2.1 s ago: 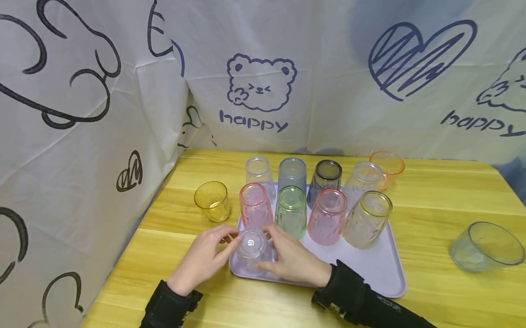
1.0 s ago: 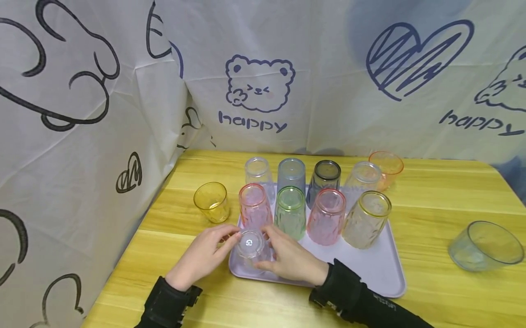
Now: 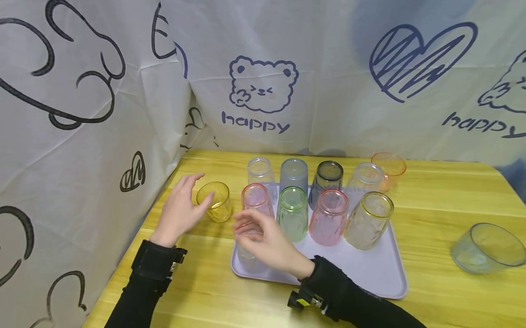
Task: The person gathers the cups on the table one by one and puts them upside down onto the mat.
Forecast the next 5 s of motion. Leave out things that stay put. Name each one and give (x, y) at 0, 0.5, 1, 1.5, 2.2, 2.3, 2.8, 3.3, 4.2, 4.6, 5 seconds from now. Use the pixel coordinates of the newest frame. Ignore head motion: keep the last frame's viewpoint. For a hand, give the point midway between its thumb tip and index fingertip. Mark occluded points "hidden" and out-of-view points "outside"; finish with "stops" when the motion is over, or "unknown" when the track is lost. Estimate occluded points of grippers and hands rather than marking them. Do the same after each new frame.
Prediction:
yellow glass cup: (215, 201) (218, 201) (207, 207) (207, 207) (204, 207) (202, 204) (210, 176) (245, 165) (293, 179) (310, 187) (310, 188)
left hand: (211, 183) (222, 183) (210, 190) (214, 192) (211, 197) (210, 195) (216, 168) (243, 154) (280, 163) (295, 171) (296, 171)
right hand: (235, 224) (230, 223) (230, 224) (228, 224) (232, 222) (234, 220) (251, 203) (287, 189) (319, 171) (315, 175) (314, 177)

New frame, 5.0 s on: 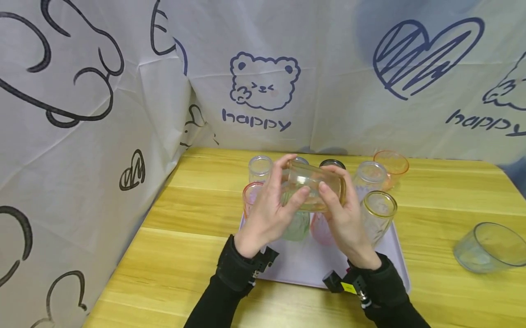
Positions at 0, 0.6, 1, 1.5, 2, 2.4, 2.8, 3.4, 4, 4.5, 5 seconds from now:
yellow glass cup: (313, 188) (316, 193) (308, 216) (297, 244) (291, 252) stops
left hand: (298, 170) (269, 183) (255, 215) (260, 236) (262, 239) (262, 239) (258, 238) (254, 238) (253, 239) (253, 237) (254, 219)
right hand: (317, 176) (317, 182) (301, 208) (286, 237) (278, 248) (276, 249) (282, 246) (291, 247) (291, 246) (292, 245) (322, 230)

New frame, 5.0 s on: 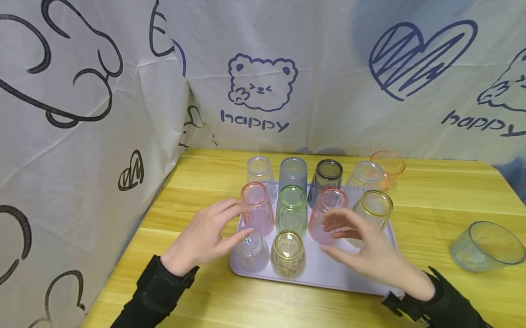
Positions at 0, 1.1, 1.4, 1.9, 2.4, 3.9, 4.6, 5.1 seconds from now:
salmon pink glass cup: (387, 169) (387, 169) (388, 169) (386, 167) (403, 177) (426, 148) (355, 169) (330, 185)
left hand: (252, 218) (343, 152) (355, 154) (361, 159) (365, 159) (344, 148) (315, 169) (318, 187)
right hand: (319, 229) (402, 156) (387, 158) (384, 159) (399, 165) (414, 142) (363, 161) (339, 174)

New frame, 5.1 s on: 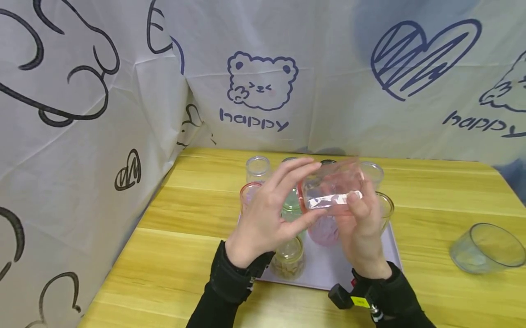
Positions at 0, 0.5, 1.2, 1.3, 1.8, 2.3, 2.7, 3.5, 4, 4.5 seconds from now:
salmon pink glass cup: (332, 188) (330, 190) (327, 187) (326, 185) (325, 195) (326, 204) (325, 204) (345, 220) (348, 245) (338, 259)
left hand: (318, 188) (323, 193) (317, 190) (315, 188) (315, 188) (321, 193) (323, 196) (309, 200) (297, 234) (288, 243)
right hand: (340, 176) (340, 179) (337, 174) (339, 173) (336, 194) (321, 199) (319, 204) (334, 217) (334, 241) (325, 253)

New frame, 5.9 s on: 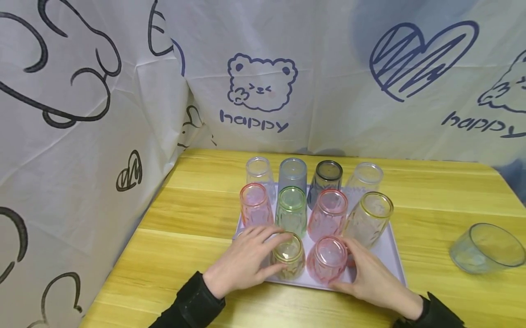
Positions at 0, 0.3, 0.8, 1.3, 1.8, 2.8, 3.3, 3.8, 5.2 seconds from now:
salmon pink glass cup: (328, 260) (328, 259) (328, 260) (326, 261) (327, 270) stops
blue-gray glass cup: (487, 249) (487, 249) (487, 249) (487, 249) (487, 249) (487, 249) (487, 249) hidden (455, 246)
left hand: (288, 247) (288, 246) (289, 247) (288, 246) (287, 241) (373, 200) (412, 203) (421, 211) (415, 221)
right hand: (325, 257) (325, 256) (324, 255) (326, 255) (339, 250) (456, 204) unknown

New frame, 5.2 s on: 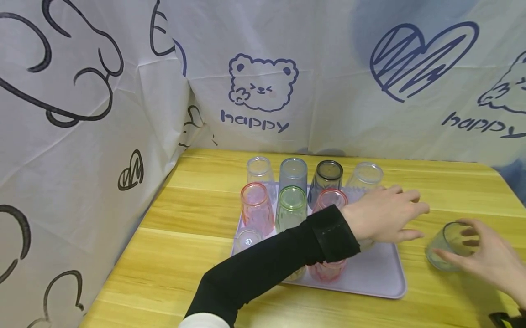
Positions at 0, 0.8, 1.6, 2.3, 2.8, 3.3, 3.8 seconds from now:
blue-gray glass cup: (455, 246) (425, 246) (387, 233) (382, 232) (381, 236) (384, 241) (381, 246)
left hand: (415, 221) (390, 213) (368, 206) (370, 234) (369, 234) (374, 232) (379, 229)
right hand: (434, 233) (412, 232) (387, 214) (386, 218) (382, 228) (376, 237) (363, 240)

